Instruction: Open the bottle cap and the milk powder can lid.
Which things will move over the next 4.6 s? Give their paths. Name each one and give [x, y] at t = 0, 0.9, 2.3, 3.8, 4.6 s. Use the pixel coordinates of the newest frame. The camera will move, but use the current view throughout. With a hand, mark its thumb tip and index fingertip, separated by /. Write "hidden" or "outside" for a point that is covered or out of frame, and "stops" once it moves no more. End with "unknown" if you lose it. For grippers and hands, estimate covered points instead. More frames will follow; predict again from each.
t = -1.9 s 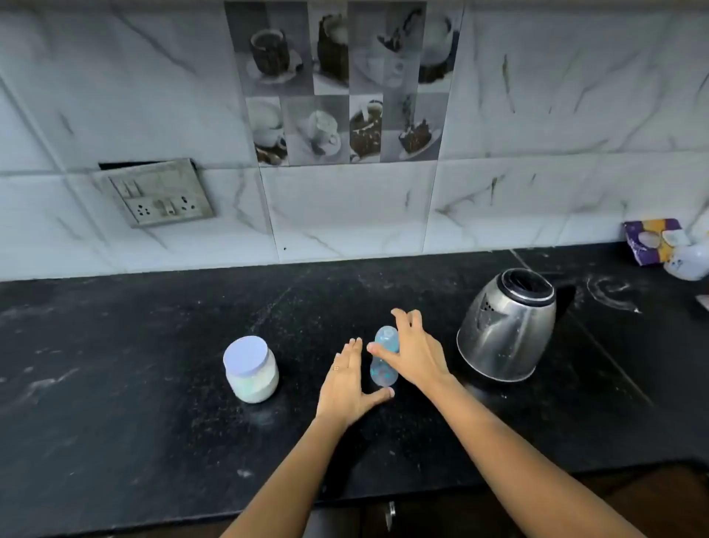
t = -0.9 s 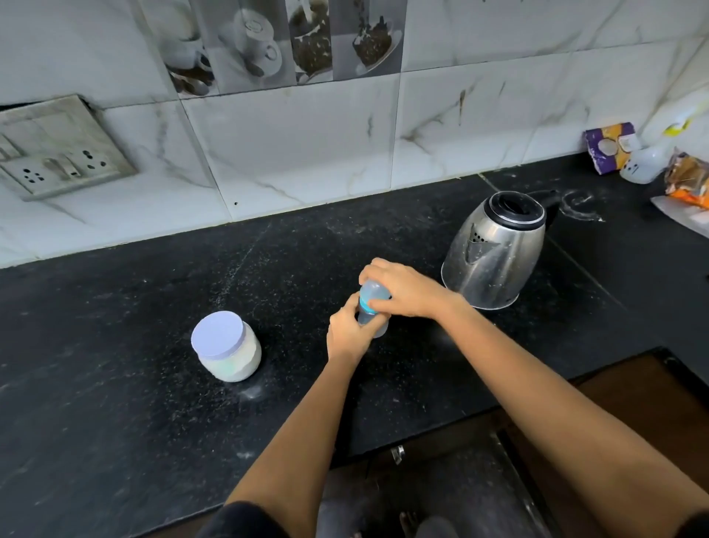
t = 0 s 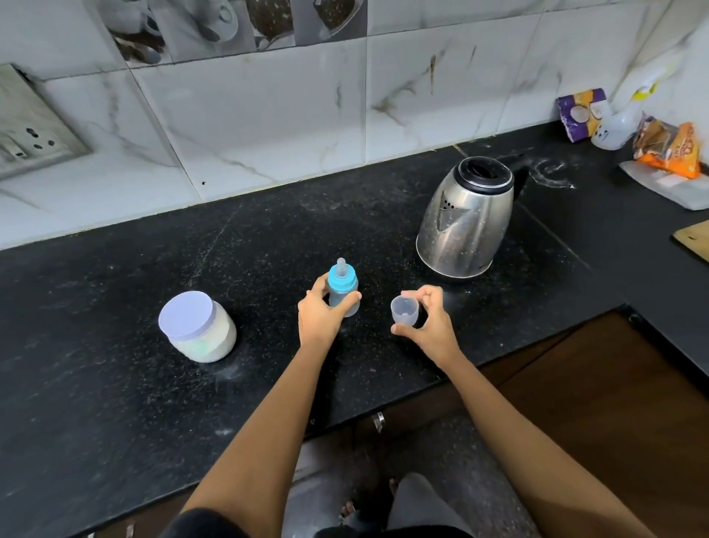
blue ring with nipple: [342, 278] [340, 274] [389, 250] [401, 309] [401, 309]
lavender jar lid: [186, 315] [186, 315] [186, 315] [168, 321] [162, 318]
left hand: [358, 293]/[333, 274] [354, 298]/[340, 274] [357, 306]/[337, 276] [230, 346]/[160, 319] [228, 336]/[191, 307]
right hand: [392, 331]/[414, 296] [330, 292]/[340, 273] [385, 274]/[386, 240] [170, 342]/[196, 292] [187, 341]/[191, 307]

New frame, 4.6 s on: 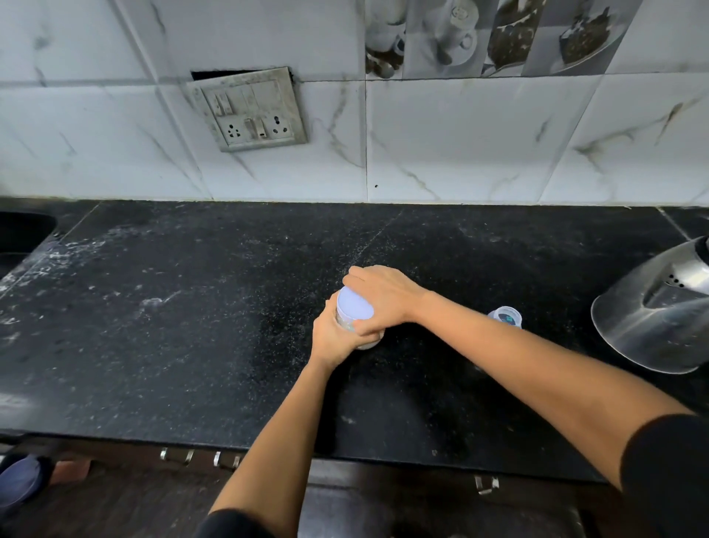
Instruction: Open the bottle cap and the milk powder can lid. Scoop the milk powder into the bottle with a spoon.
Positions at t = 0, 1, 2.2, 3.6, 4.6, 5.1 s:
lavender jar lid: [356, 303] [416, 290] [422, 320] stops
milk powder jar: [360, 327] [371, 317] [369, 320] [364, 321] [375, 324] [378, 325]
small light blue spoon: hidden [360, 303] [378, 296] [361, 308] [387, 310] [392, 305]
left hand: [384, 336]/[355, 296] [396, 339]/[365, 288] [391, 329]/[360, 294] [390, 330]/[362, 293] [399, 335]/[366, 301] [400, 336]/[369, 301]
right hand: [351, 327]/[359, 297] [408, 317]/[426, 274] [378, 295]/[378, 293] [371, 304]/[361, 305] [402, 302]/[394, 297] [415, 304]/[412, 293]

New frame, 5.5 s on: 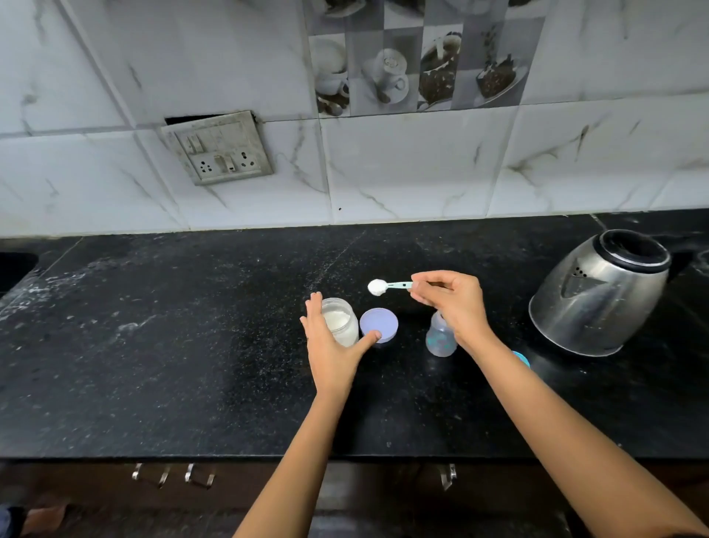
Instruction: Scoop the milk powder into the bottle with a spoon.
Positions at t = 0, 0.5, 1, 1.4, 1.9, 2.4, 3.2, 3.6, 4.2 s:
small light blue spoon: [390, 286] [467, 299] [463, 310] [461, 313] [454, 309] [453, 317] [448, 319] [458, 312] [437, 283]
left hand: [379, 332]/[316, 294] [458, 350]/[414, 307] [459, 343]/[437, 311] [457, 342]/[440, 313] [455, 341]/[438, 313] [456, 342]/[439, 315] [457, 342]/[443, 317] [457, 342]/[442, 316] [436, 346]/[403, 322]
right hand: [416, 286]/[415, 276] [493, 299]/[492, 290] [487, 309]/[484, 300] [481, 309]/[478, 303] [463, 292]/[460, 295] [459, 297]/[461, 302] [462, 314]/[462, 321] [474, 302]/[465, 305] [465, 284]/[464, 279]

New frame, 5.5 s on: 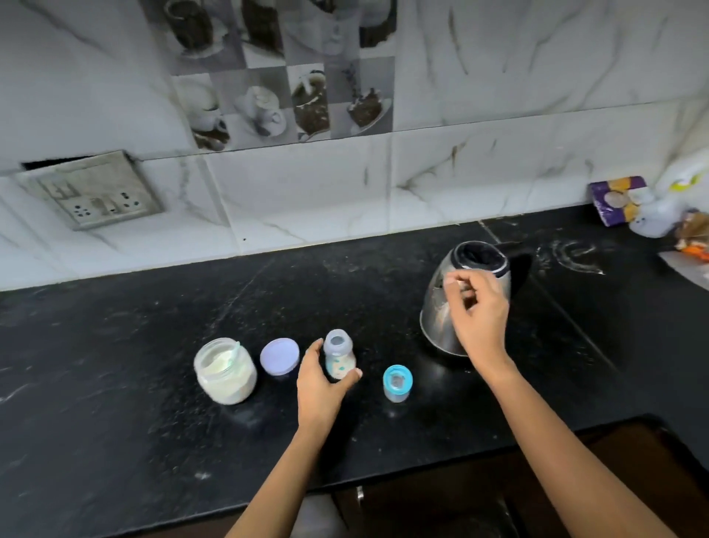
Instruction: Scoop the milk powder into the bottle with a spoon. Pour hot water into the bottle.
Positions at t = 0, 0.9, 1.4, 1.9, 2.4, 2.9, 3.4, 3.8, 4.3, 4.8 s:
clear baby bottle: [339, 355] [351, 342] [351, 340] [354, 341] [360, 339] stops
steel electric kettle: [463, 297] [451, 303] [428, 299] [436, 302] [436, 294] [437, 290] [437, 290] [439, 285] stops
left hand: [359, 372]/[327, 340] [366, 344]/[348, 326] [368, 344]/[353, 323] [371, 351]/[357, 328] [377, 350]/[363, 325] stops
right hand: [452, 282]/[450, 279] [486, 262]/[488, 264] [431, 257]/[442, 256] [405, 269]/[426, 259] [399, 266]/[422, 252] [396, 266]/[420, 247] [394, 267]/[418, 244] [395, 264]/[418, 240] [396, 262]/[422, 236] [396, 261]/[422, 233]

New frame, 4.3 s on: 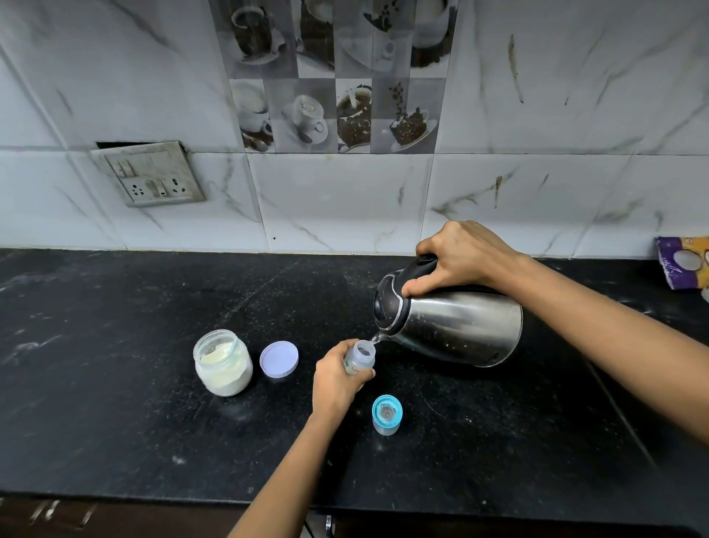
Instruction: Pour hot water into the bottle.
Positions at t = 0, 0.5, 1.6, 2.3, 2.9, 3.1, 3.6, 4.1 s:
steel electric kettle: [448, 317] [447, 317] [440, 330] [438, 338] [458, 346] [473, 350] stops
left hand: [374, 376]/[364, 347] [374, 375]/[364, 346] [373, 377]/[362, 348] [370, 375]/[356, 348] [367, 375]/[352, 350] [366, 376]/[352, 350] [365, 377]/[347, 346] [384, 450]/[364, 402]
right hand: [400, 288]/[436, 266] [400, 287]/[436, 263] [393, 298]/[425, 278] [397, 296]/[431, 285] [484, 296]/[494, 300] [518, 309]/[525, 308] [537, 315]/[567, 298] [376, 455]/[385, 388]

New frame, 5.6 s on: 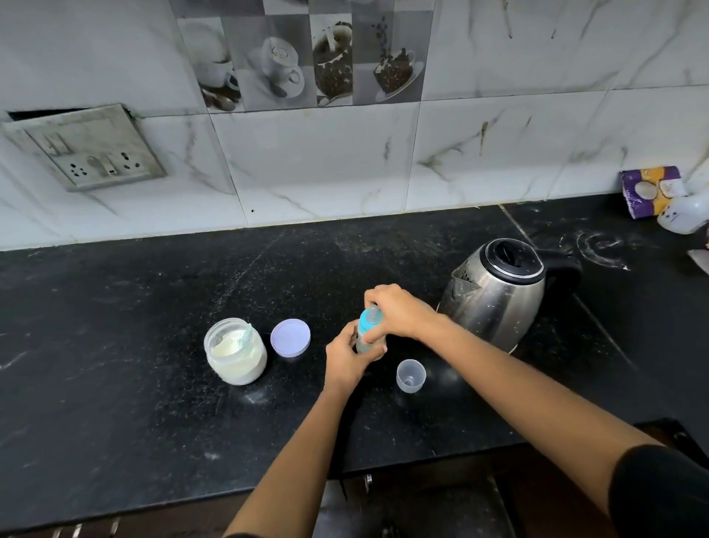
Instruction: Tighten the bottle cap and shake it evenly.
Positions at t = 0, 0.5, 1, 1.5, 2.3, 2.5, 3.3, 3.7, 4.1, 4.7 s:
clear bottle cap: [411, 376] [411, 376] [411, 376] [411, 376] [411, 376] [411, 376] [415, 321] [374, 321] [373, 323] [372, 315]
right hand: [365, 343]/[372, 316] [370, 343]/[365, 313] [360, 338]/[375, 313] [364, 337]/[365, 311] [368, 335]/[370, 310] [365, 333]/[374, 310] [413, 341]/[412, 307] [384, 322]/[358, 310] [375, 333]/[358, 311] [354, 332]/[375, 305]

